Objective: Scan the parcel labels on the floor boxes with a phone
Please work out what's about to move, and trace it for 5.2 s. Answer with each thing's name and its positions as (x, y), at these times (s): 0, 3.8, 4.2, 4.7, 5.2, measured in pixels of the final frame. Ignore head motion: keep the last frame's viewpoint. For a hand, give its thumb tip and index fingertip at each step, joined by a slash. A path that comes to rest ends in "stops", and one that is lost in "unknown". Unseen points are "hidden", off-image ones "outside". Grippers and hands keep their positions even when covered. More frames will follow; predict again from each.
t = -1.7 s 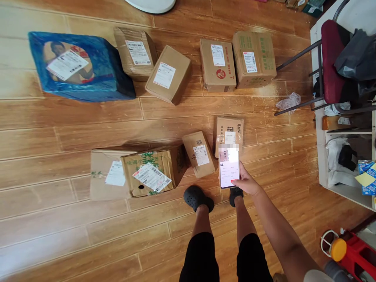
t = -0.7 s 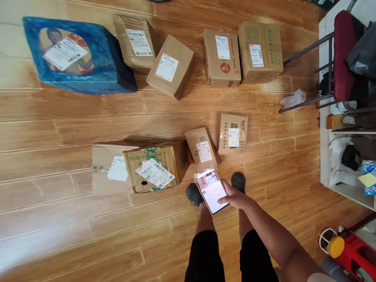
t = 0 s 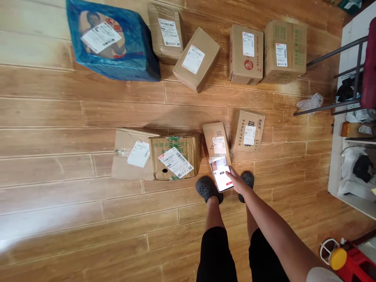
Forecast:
smartphone: (222, 173) (168, 204) (162, 207) (167, 205) (167, 207)
left hand: (215, 185)/(217, 180) outside outside stops
right hand: (224, 172)/(221, 168) (167, 226)/(170, 190) (159, 230)/(165, 191) (163, 235)/(170, 194) (164, 239)/(171, 198)

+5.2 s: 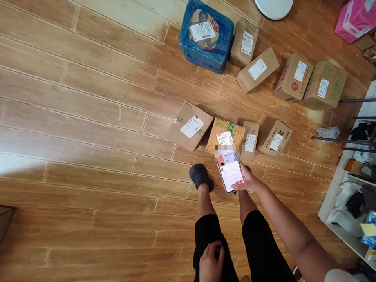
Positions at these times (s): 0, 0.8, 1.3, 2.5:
smartphone: (230, 170) (230, 170) (216, 172) (173, 146)
left hand: (220, 246)/(222, 246) (220, 246)/(222, 246) (219, 243)/(222, 244) (189, 251)/(191, 253)
right hand: (230, 189)/(229, 165) (233, 190)/(230, 164) (218, 191)/(216, 167) (160, 158)/(178, 141)

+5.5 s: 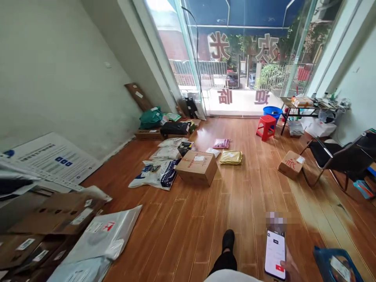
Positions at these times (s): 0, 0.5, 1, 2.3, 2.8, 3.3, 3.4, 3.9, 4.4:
smartphone: hidden (233, 182) (230, 166) (218, 164) (226, 159) (231, 158) (231, 159) (229, 161) (227, 161)

